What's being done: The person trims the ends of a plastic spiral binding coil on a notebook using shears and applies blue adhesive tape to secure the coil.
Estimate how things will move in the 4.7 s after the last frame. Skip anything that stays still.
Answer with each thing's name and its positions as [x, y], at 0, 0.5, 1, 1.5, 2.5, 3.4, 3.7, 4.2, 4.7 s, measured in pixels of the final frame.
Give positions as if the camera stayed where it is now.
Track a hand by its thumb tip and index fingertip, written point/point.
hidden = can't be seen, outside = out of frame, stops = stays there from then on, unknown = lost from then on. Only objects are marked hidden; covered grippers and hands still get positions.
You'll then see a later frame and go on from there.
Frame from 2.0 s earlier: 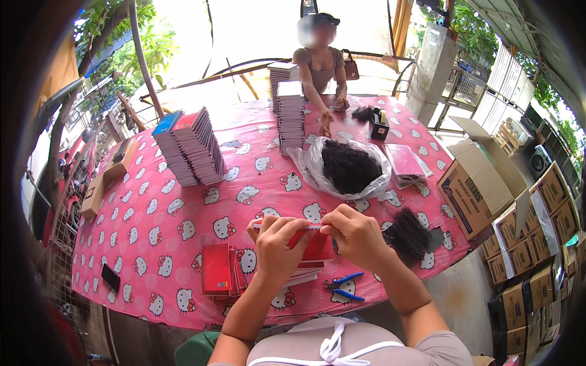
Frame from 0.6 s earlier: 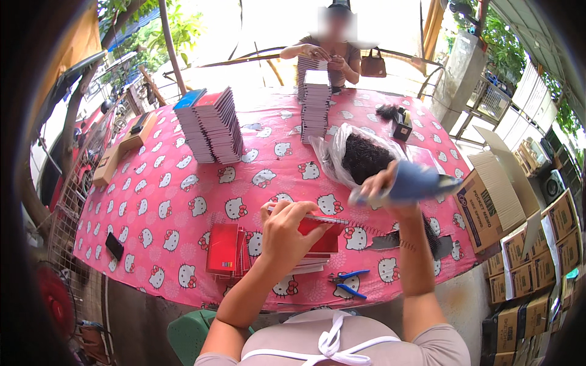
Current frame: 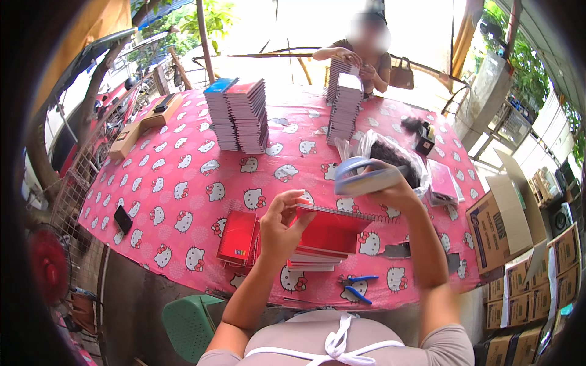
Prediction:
blue slide sandal: [366, 178] [372, 220] [376, 227] stops
blue-handled cutting pliers: [355, 286] [355, 286] [358, 279] [340, 278] [359, 285] stops
red pocket notebook: [330, 227] [332, 217] [322, 218] [305, 217] [241, 233] stops
red pocket notebook: [322, 247] [322, 247] [322, 247] [322, 247] [346, 231] hidden hidden hidden hidden
black spiral binding coil: [353, 214] [340, 199] [338, 226] [315, 210] hidden hidden hidden hidden hidden
left hand: [314, 211]/[305, 190] [320, 213]/[313, 200] [332, 249]/[327, 240] [294, 228]/[289, 225] [332, 233]/[340, 210] [329, 212]/[327, 204] [332, 212]/[327, 205] [343, 220]/[335, 210] [336, 218]/[328, 209]
right hand: [359, 194]/[356, 174] [375, 234]/[380, 221] [353, 288]/[360, 267] [342, 285]/[341, 272] [345, 235]/[353, 225] [396, 250]/[405, 247] [397, 252]/[403, 253] [348, 211]/[352, 205] [332, 211]/[339, 204]

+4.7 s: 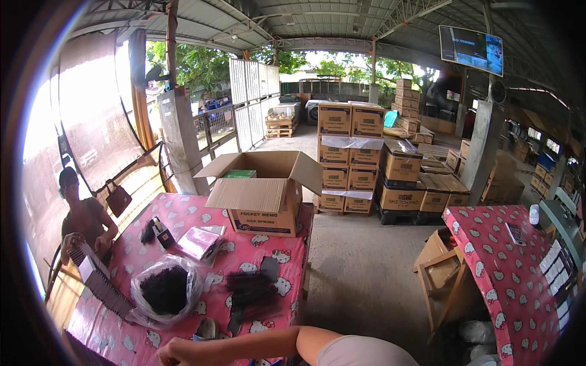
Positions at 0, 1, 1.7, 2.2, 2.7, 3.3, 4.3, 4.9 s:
blue slide sandal: [207, 330] [207, 330] [209, 330] [206, 329] [178, 304] [165, 324] [206, 351] [206, 351]
blue-handled cutting pliers: [261, 361] [261, 361] [261, 361] [261, 361] [261, 361] [261, 361] outside outside
black spiral binding coil: hidden outside [187, 352] [185, 354] [185, 344] outside outside outside
left hand: outside outside outside [181, 363]/outside [182, 361]/[163, 359] outside outside outside
right hand: outside/[170, 362] outside/[171, 357] [222, 334]/[210, 324] [222, 335]/[207, 325] [176, 326]/[161, 319] [176, 329]/[162, 315] outside outside

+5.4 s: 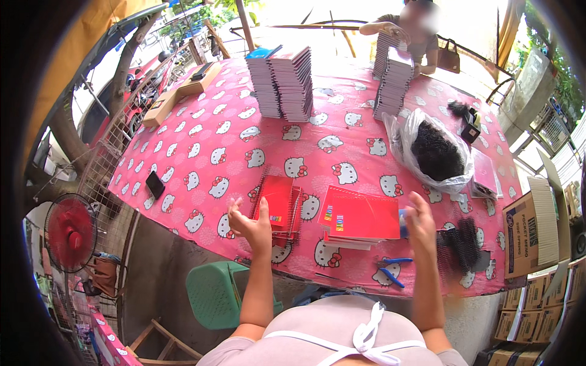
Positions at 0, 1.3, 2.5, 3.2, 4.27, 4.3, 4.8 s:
blue slide sandal: [404, 223] [404, 223] [404, 223] [462, 174] [414, 203] [410, 209] [412, 215]
red pocket notebook: [364, 215] [378, 205] [369, 207] [379, 205] [383, 198] [386, 197] [358, 204]
black spiral binding coil: hidden [459, 225] [408, 214] [422, 211] [391, 180] [396, 179] [383, 203]
left hand: [262, 200]/[242, 199] [392, 206]/[391, 195] [381, 213]/[379, 199] [390, 206]/[383, 180] [363, 184]/[363, 172] [368, 185]/[369, 174] [373, 234]/[371, 223]
right hand: [394, 211]/[403, 201] [453, 225]/[457, 216] [427, 202]/[429, 187] [429, 188]/[432, 168] [419, 212]/[422, 195] [420, 219]/[423, 201] [397, 277]/[406, 264]

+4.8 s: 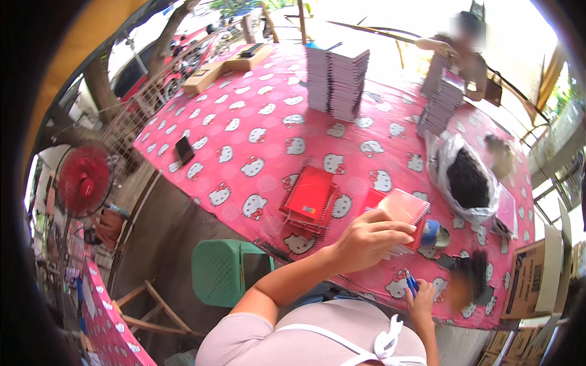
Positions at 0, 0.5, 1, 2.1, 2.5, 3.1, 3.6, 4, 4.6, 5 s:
blue slide sandal: [434, 235] [434, 235] [434, 235] [434, 235] [434, 235] [434, 235] [434, 235] [434, 235] [434, 235] [441, 216]
blue-handled cutting pliers: [411, 284] [430, 258] [392, 276] [398, 281] stops
red pocket notebook: [401, 210] [409, 212] [337, 168] [308, 193] stops
red pocket notebook: [374, 201] [374, 201] [374, 201] [428, 216] [408, 217] [423, 216] [420, 217] [418, 219] [411, 219] [409, 220]
black spiral binding coil: [418, 215] [414, 215] [347, 164] hidden hidden hidden hidden hidden hidden hidden
black spiral binding coil: hidden hidden hidden hidden hidden [461, 261] [449, 233] [444, 230] [427, 225] [420, 225]
left hand: [403, 243]/[405, 231] [395, 235]/[399, 225] [317, 174]/[315, 162] [378, 204]/[364, 162] [411, 218]/[420, 192] [421, 217]/[419, 213] [421, 223]/[418, 216] [420, 224]/[418, 216] [417, 226]/[416, 216] [412, 227]/[417, 212]
right hand: [406, 291]/[417, 280] [400, 269]/[420, 247] [385, 285]/[396, 269] [443, 230]/[450, 227] [402, 226]/[416, 216] [458, 262]/[464, 252] [446, 237]/[452, 226] [442, 239]/[443, 230] [427, 232]/[436, 224] [424, 231]/[427, 225]

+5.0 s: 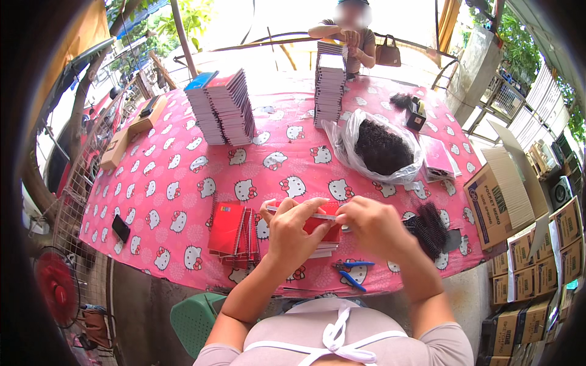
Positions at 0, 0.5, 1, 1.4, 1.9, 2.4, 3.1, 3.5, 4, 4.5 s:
blue slide sandal: [364, 192] [366, 177] [373, 164] [340, 169] hidden hidden [359, 213] stops
blue-handled cutting pliers: [351, 273] [351, 273] [351, 273] [351, 273] [351, 273] [346, 265] [338, 251] [346, 273] [351, 272] [351, 272]
red pocket notebook: [314, 220] [321, 222] [323, 220] [318, 220] [319, 208] [309, 206] [307, 213] [227, 224] stops
red pocket notebook: [328, 235] [328, 235] [328, 235] [328, 235] [328, 235] [328, 235] [328, 235] [328, 235] [341, 204] [322, 210]
black spiral binding coil: [335, 217] [363, 217] [345, 209] [339, 208] [327, 193] [325, 202] [322, 214] hidden hidden hidden
left hand: [329, 222]/[325, 206] [329, 216]/[319, 200] [320, 209]/[308, 188] [298, 212]/[291, 195] [316, 203]/[307, 194] [328, 219]/[326, 209] [314, 236]/[313, 230] [212, 231]/[207, 236] [253, 205]/[229, 187] [333, 210]/[332, 200]
right hand: [342, 221]/[343, 214] [369, 187]/[375, 168] [359, 184]/[361, 168] [344, 188]/[339, 168] [362, 200]/[370, 187] [330, 257]/[326, 228] [339, 260]/[333, 248] [346, 280]/[349, 262] [358, 203]/[367, 193] [403, 236]/[411, 232]

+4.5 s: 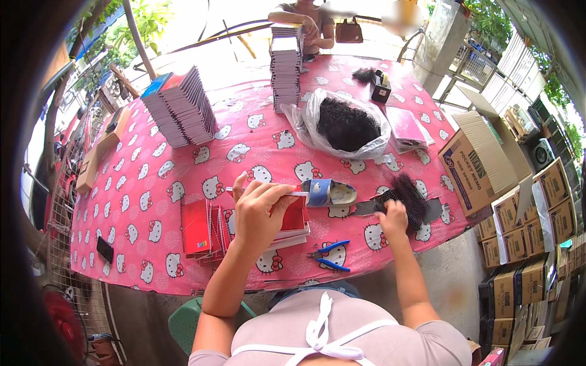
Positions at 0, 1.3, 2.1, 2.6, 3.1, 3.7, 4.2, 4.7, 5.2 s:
blue slide sandal: [327, 193] [327, 193] [373, 147] [325, 156] [316, 184] [268, 201] [268, 201] [268, 201] [335, 154]
red pocket notebook: [279, 199] [276, 197] [282, 202] [281, 205] [283, 200] [269, 201] [267, 203] [277, 205] [279, 207]
black spiral binding coil: [383, 207] [309, 186] [333, 196] [329, 190] [321, 188] [295, 185] [289, 189] [324, 190] [322, 194]
left hand: [292, 197]/[289, 187] [292, 194]/[284, 186] [301, 199]/[284, 189] [277, 195]/[260, 180] [277, 193]/[264, 186] [279, 192]/[266, 188] [279, 194]/[266, 189] [277, 199]/[261, 194] [283, 200]/[264, 194]
right hand: [378, 212]/[386, 206] [311, 190]/[311, 181] [345, 171]/[335, 152] [319, 170]/[315, 155] [334, 201]/[335, 186] [295, 190]/[293, 172] [292, 194]/[297, 186] [339, 156]/[336, 152] [324, 173]/[318, 157]

